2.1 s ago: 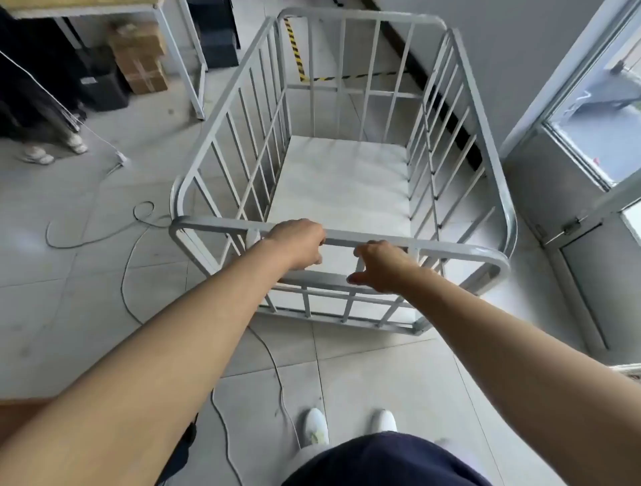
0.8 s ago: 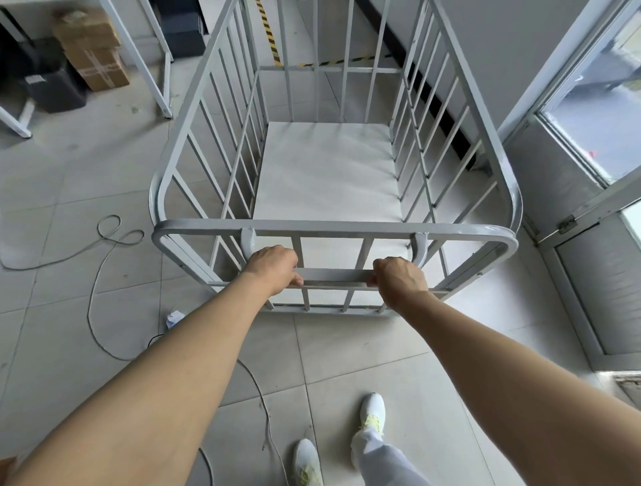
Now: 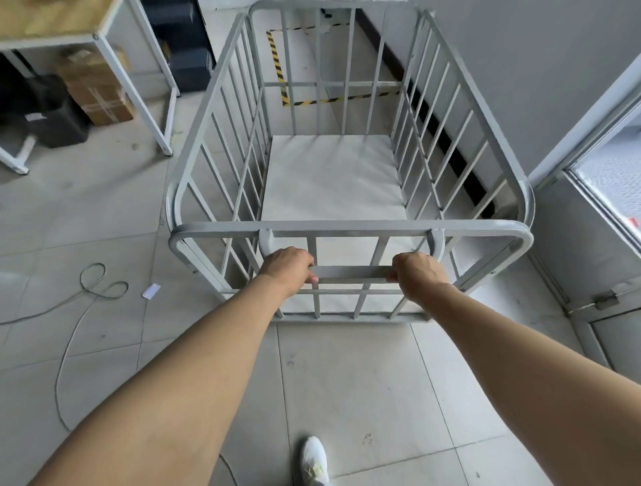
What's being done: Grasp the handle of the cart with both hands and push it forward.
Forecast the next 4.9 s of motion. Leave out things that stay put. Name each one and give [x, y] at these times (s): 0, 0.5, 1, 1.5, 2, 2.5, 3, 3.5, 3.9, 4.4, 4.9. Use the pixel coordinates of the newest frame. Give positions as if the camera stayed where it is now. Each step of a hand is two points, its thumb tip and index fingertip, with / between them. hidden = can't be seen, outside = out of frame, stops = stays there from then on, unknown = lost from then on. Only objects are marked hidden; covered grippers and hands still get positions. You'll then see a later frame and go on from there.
gray metal cage cart: [335, 188] [341, 129] [329, 84] [334, 51] [327, 22] [328, 1] outside outside outside outside outside
left hand: [311, 270]/[307, 274] [313, 200]/[310, 201] [312, 149]/[305, 148] [312, 105]/[310, 106] [320, 69]/[315, 72] [313, 44]/[308, 46] [304, 24]/[301, 27] [297, 8]/[295, 10] outside outside outside
right hand: [406, 274]/[397, 274] [387, 199]/[383, 200] [373, 144]/[370, 149] [368, 103]/[366, 107] [368, 68]/[368, 72] [355, 43]/[354, 48] [346, 22]/[344, 29] [335, 6]/[333, 12] outside outside outside

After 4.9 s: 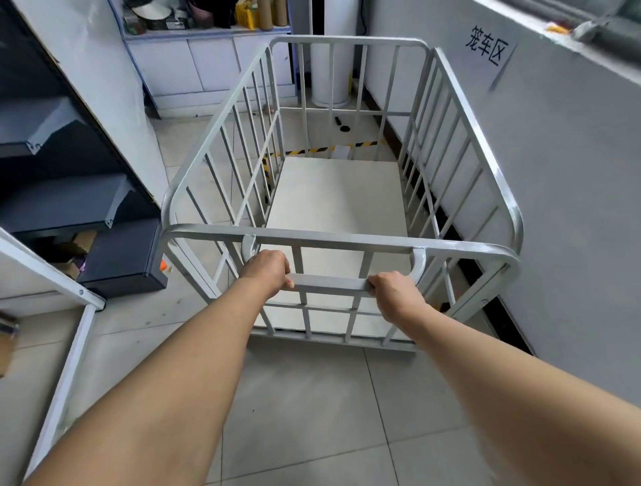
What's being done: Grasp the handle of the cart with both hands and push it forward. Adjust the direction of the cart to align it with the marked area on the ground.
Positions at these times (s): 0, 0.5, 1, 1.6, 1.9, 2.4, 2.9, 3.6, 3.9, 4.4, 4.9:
gray metal cage cart: [339, 207] [326, 157] [330, 139] [332, 129] [372, 127] [392, 126] [407, 129] [402, 139] [401, 142] [405, 138] [407, 132]
left hand: [285, 284]/[285, 279] [293, 220]/[294, 214] [280, 192]/[281, 189] [276, 181]/[273, 180] [376, 159]/[370, 153] [419, 172]/[403, 172] [413, 180]/[403, 177] [409, 178]/[399, 172] [408, 179]/[398, 173] [405, 179]/[395, 172] [403, 180]/[392, 174]
right hand: [381, 286]/[374, 291] [376, 223]/[365, 229] [355, 195]/[350, 201] [358, 171]/[358, 175] [436, 158]/[436, 166] [463, 161]/[459, 155] [462, 161]/[446, 151] [448, 170]/[444, 163] [449, 170]/[446, 164] [448, 169]/[454, 159] [450, 168]/[450, 151]

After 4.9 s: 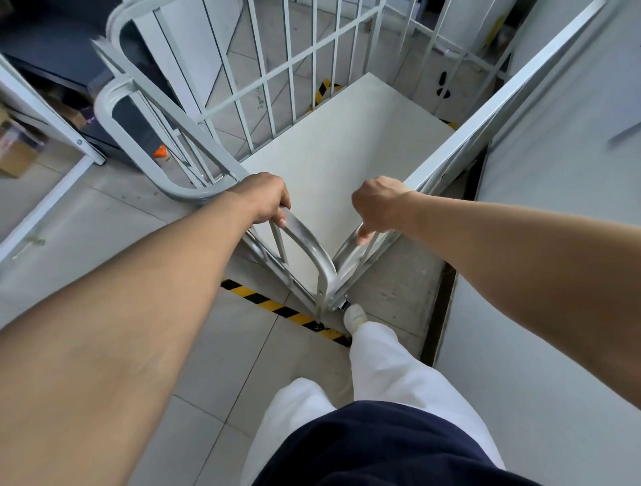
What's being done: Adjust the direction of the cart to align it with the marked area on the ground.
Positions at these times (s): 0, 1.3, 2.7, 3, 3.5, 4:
gray metal cage cart: [325, 155] [319, 155] [315, 161] [311, 167] [316, 166] [331, 156]
left hand: [280, 220]/[286, 202] [272, 208]/[279, 193] [279, 214]/[286, 199] [273, 213]/[281, 200] [278, 209]/[286, 194] [282, 214]/[288, 195]
right hand: [353, 242]/[372, 217] [342, 232]/[363, 215] [360, 236]/[370, 232] [350, 242]/[368, 233] [350, 238]/[370, 224] [352, 235]/[372, 222]

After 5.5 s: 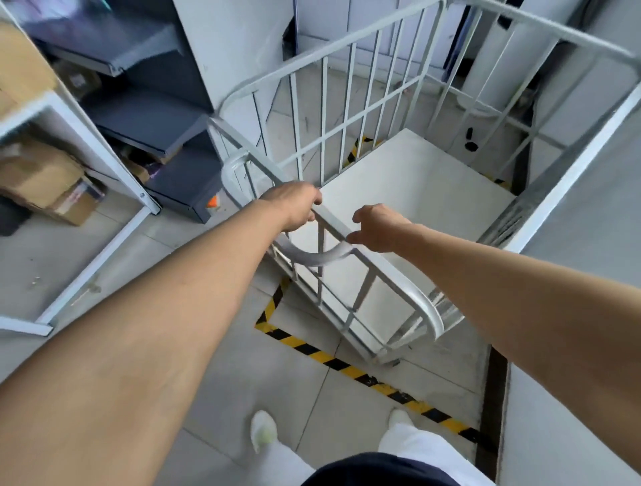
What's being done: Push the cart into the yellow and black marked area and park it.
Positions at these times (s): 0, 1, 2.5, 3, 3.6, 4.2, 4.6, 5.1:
gray metal cage cart: [391, 205] [267, 116] [277, 84] [277, 96] [276, 102] [277, 100] [281, 109] [286, 111]
left hand: [313, 214]/[320, 198] [182, 85]/[194, 86] [241, 96]/[256, 97] [239, 114]/[252, 114] [250, 114]/[254, 120] [252, 112]/[244, 105] [253, 112]/[248, 111] [254, 113]/[253, 115]
right hand: [346, 236]/[356, 222] [213, 109]/[232, 111] [213, 123]/[224, 135] [212, 148]/[230, 157] [213, 162]/[211, 165] [217, 143]/[217, 153] [222, 150]/[225, 160] [223, 150]/[230, 159]

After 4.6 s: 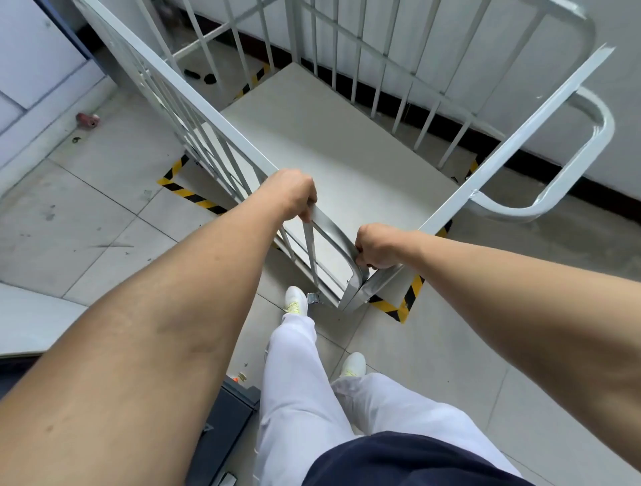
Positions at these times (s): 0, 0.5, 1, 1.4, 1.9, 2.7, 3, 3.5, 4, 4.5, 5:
gray metal cage cart: [340, 150] [342, 145] [344, 146] [333, 143] [330, 145] [340, 145] [335, 137] [334, 162] [335, 165] [349, 148] [442, 156]
left hand: [294, 208]/[301, 212] [296, 208]/[310, 205] [297, 207]/[300, 209] [295, 213]/[299, 213] [292, 210]/[300, 213] [298, 211]/[304, 210] [296, 208]/[300, 208] [303, 221]/[306, 203] [309, 221]/[310, 203] [370, 194]/[373, 176] [462, 219]/[442, 206]
right hand: [357, 259]/[366, 259] [354, 259]/[363, 254] [356, 260]/[364, 255] [353, 258]/[364, 255] [354, 260]/[364, 259] [353, 258]/[366, 258] [355, 258]/[365, 259] [357, 257]/[366, 256] [367, 259]/[373, 253] [416, 221]/[419, 208] [531, 211]/[530, 199]

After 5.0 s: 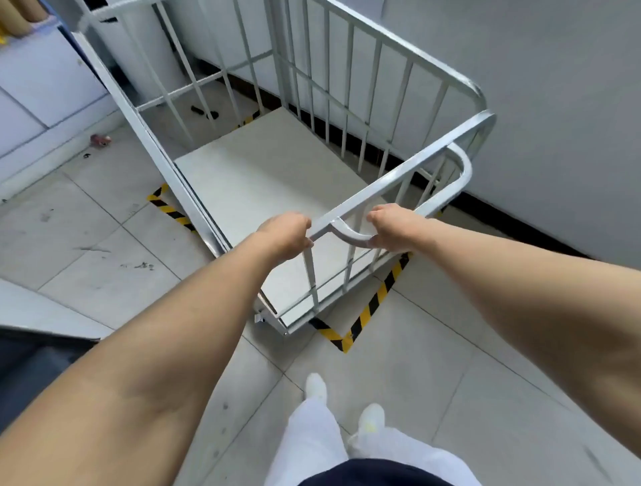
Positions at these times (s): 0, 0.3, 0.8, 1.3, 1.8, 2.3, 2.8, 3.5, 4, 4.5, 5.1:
gray metal cage cart: [292, 185] [318, 185] [347, 185] [355, 182] [353, 184] [357, 181] [346, 169] [376, 150] [382, 143] [385, 146] [390, 148]
left hand: [310, 239]/[303, 228] [323, 241]/[310, 231] [385, 238]/[352, 234] [386, 239]/[357, 239] [385, 239]/[356, 238] [367, 230]/[332, 218] [331, 226]/[300, 233] [375, 200]/[343, 213] [388, 182]/[362, 196] [375, 200]/[354, 210] [401, 191]/[378, 203]
right hand: [364, 237]/[374, 228] [392, 238]/[396, 230] [407, 225]/[415, 223] [414, 218]/[411, 221] [412, 218]/[411, 221] [436, 189]/[452, 176] [441, 174]/[457, 169] [471, 168]/[508, 142] [477, 147]/[510, 120] [472, 146]/[509, 125] [488, 141]/[522, 114]

